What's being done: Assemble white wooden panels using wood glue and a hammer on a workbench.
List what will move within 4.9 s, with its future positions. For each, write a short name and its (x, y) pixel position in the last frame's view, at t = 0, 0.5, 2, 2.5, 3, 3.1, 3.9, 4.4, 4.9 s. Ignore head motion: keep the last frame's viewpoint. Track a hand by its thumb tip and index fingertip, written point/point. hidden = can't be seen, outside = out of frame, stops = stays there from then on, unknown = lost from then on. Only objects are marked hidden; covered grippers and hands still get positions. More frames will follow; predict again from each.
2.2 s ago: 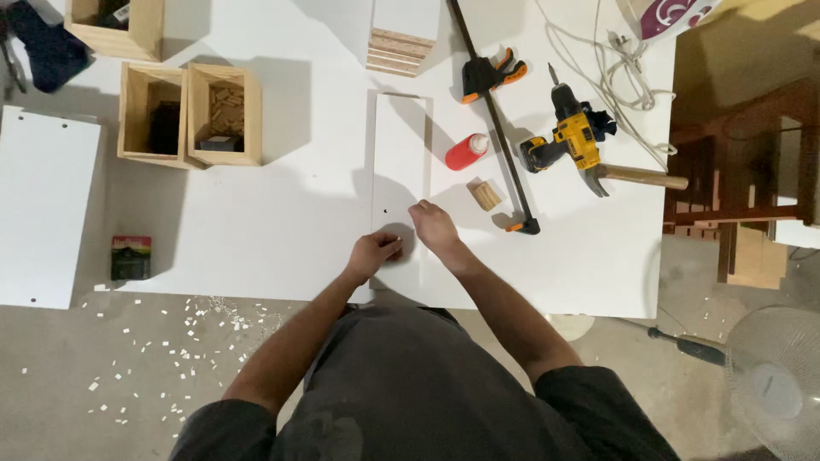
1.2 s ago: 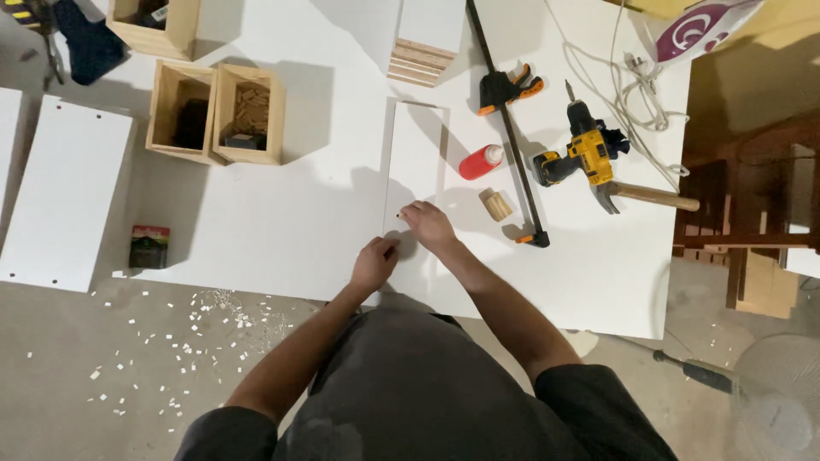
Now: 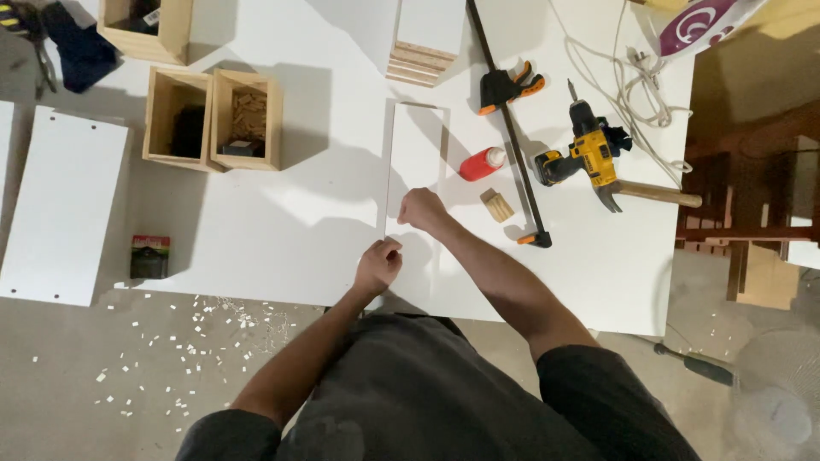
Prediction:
narrow white panel: (415, 199) (415, 199) (415, 199) (415, 199) (415, 199) (415, 199) (394, 211) (317, 187) (372, 196)
left hand: (400, 255)/(401, 247) (391, 242)/(389, 237) (393, 222)/(388, 226) (388, 218)/(381, 215) (333, 245)/(324, 237) (327, 251)/(321, 247) (368, 259)/(357, 253) (291, 233)/(285, 226) (347, 244)/(339, 233)
right hand: (400, 221)/(402, 219) (422, 210)/(428, 208) (418, 221)/(425, 220) (434, 218)/(439, 218) (438, 262)/(438, 259) (440, 263)/(443, 253) (401, 278)/(411, 255) (332, 257)/(343, 234) (387, 254)/(395, 238)

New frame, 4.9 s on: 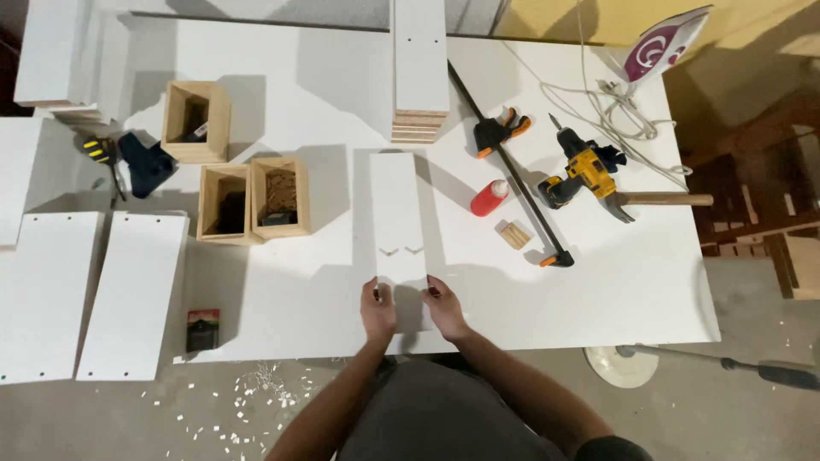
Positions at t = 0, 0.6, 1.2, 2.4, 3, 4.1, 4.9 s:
narrow white panel: (400, 239) (449, 231) stops
small stack of white panels: (419, 45) (419, 45) (419, 45) (410, 18) (366, 53) (330, 73) (328, 93)
left hand: (384, 286)/(375, 279) (438, 281)/(428, 268) (445, 99)/(415, 74) (406, 84)/(387, 94) (363, 106)/(366, 117) (321, 103)/(314, 131) (397, 122)/(388, 128)
right hand: (422, 291)/(426, 277) (472, 276)/(471, 266) (482, 269)/(483, 274) (420, 109)/(423, 124) (365, 115)/(374, 126) (344, 119)/(352, 143) (424, 141)/(440, 139)

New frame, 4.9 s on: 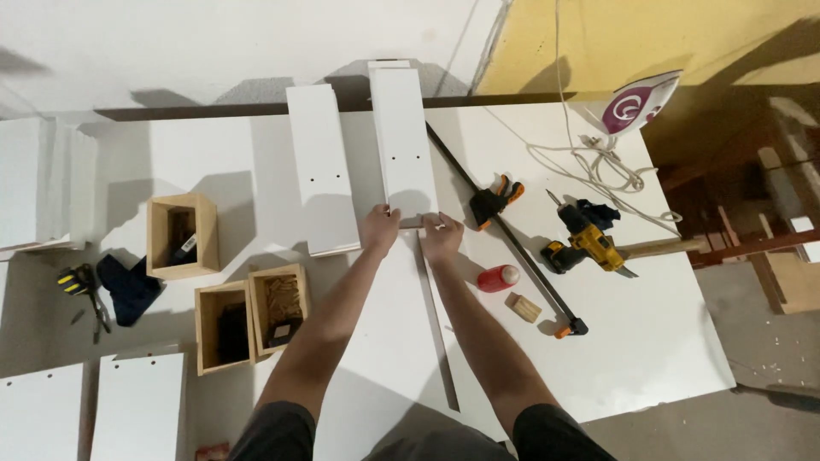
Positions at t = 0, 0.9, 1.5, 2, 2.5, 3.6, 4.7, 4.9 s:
narrow white panel: (405, 147) (415, 336) (390, 367) (386, 370) (383, 366) (385, 384) stops
red glue bottle: (497, 278) (497, 278) (497, 278) (497, 278) (497, 278) (432, 407) (398, 371) (396, 374)
left hand: (399, 208)/(388, 210) (435, 410)/(423, 430) (408, 446)/(398, 437) (407, 454)/outside (402, 454)/outside (449, 434)/(416, 409) (396, 427)/(368, 401) (394, 425)/(363, 401)
right hand: (426, 220)/(441, 214) (462, 402)/(462, 373) (437, 437)/(438, 408) (432, 439)/(439, 410) (494, 306)/(524, 282) (419, 448)/(415, 409) (378, 375)/(393, 353) (378, 375)/(391, 358)

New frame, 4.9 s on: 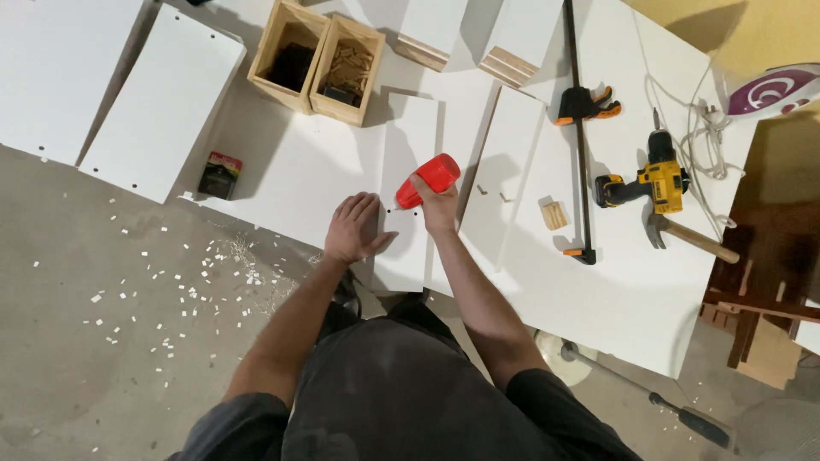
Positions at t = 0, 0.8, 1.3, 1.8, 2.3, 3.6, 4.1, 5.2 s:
red glue bottle: (427, 182) (423, 182) (423, 181) (415, 184) (413, 189) (477, 144) stops
small wooden dowel: hidden hidden hidden hidden hidden hidden (393, 243) (393, 209)
left hand: (393, 234)/(378, 198) (394, 235)/(377, 202) (394, 235)/(377, 202) (396, 235)/(378, 202) (395, 235)/(377, 202) (344, 67)/(339, 81) (388, 250)/(386, 242) (390, 237)/(375, 206)
right hand: (409, 175)/(426, 171) (403, 174)/(419, 175) (404, 172)/(420, 173) (394, 180)/(410, 177) (390, 194)/(408, 179) (425, 224)/(414, 233) (398, 246)/(405, 236) (396, 216)/(399, 220)

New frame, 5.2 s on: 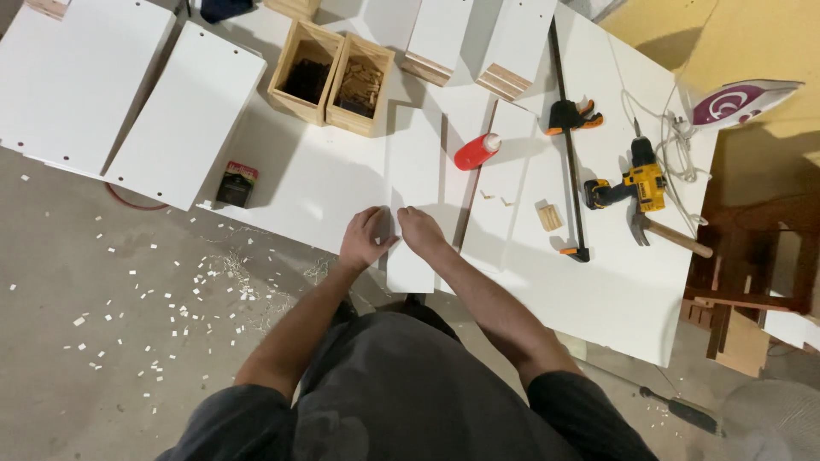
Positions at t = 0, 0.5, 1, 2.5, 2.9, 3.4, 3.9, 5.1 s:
claw hammer with wooden handle: (669, 236) (669, 236) (669, 236) (669, 236) (669, 236) (680, 244) (583, 313) (451, 259)
left hand: (399, 239)/(383, 210) (400, 237)/(384, 209) (399, 237)/(385, 211) (399, 215)/(395, 219) (404, 229)/(393, 207) (417, 240)/(393, 212) stops
right hand: (403, 219)/(405, 224) (404, 210)/(407, 218) (401, 217)/(404, 221) (416, 259)/(421, 256) (645, 244)/(641, 236) (660, 236)/(663, 231) (568, 295)/(569, 298) (435, 238)/(442, 240)

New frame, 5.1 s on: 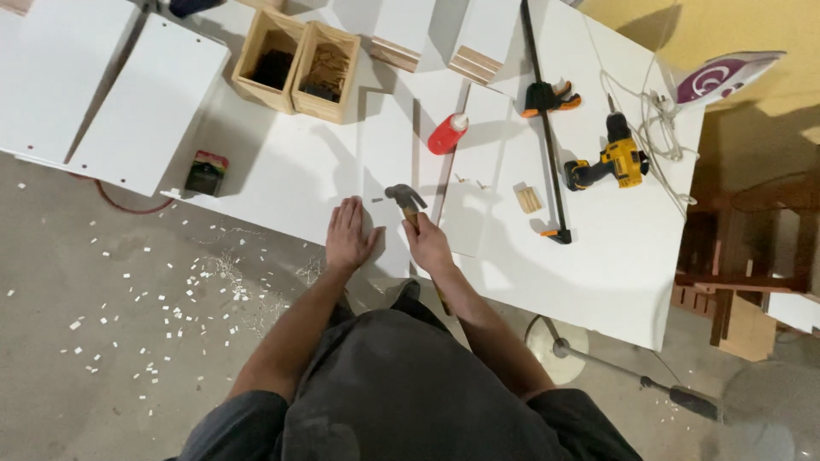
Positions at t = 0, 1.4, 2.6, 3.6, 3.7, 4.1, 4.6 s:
red glue bottle: (447, 133) (447, 133) (447, 133) (447, 133) (443, 130) (375, 126) (273, 134)
claw hammer with wooden handle: (420, 243) (508, 225) (621, 262) stops
left hand: (381, 227)/(361, 200) (459, 235)/(457, 222) (420, 240)/(379, 215) (460, 156)/(431, 122) (462, 146)/(440, 112) (395, 135)/(374, 102) (297, 143)/(268, 126)
right hand: (403, 222)/(413, 225) (495, 206)/(501, 214) (613, 247)/(625, 248) (536, 253)/(531, 251) (507, 257)/(500, 256) (494, 252)/(494, 257) (492, 246)/(494, 247)

